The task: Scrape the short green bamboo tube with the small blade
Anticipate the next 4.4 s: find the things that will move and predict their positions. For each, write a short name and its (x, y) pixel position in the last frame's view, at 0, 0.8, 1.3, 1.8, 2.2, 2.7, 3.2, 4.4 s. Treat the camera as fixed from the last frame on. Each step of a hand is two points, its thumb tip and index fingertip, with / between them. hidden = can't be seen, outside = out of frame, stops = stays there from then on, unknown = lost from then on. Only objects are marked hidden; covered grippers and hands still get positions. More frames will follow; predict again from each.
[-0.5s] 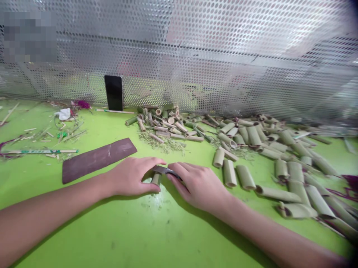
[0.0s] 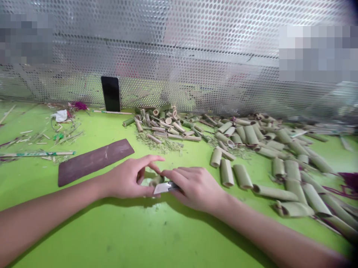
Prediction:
short green bamboo tube: (157, 181) hidden hidden (167, 158) (158, 171) (156, 175) (149, 154) (149, 154)
utility knife with silver blade: (167, 187) (159, 178) (186, 148) (178, 166) (169, 178) (167, 188) (162, 188) (163, 189)
left hand: (161, 191)/(164, 161) (149, 156)/(136, 184) (153, 149)/(167, 150) (152, 154)/(159, 155) (161, 178)/(165, 164) (165, 180)/(164, 173) (102, 110)/(99, 109) (107, 116)/(107, 117)
right hand: (168, 182)/(162, 176) (153, 182)/(151, 171) (180, 148)/(180, 144) (174, 166)/(168, 159) (169, 177)/(162, 169) (162, 190)/(164, 184) (167, 187)/(166, 189) (166, 188)/(165, 189)

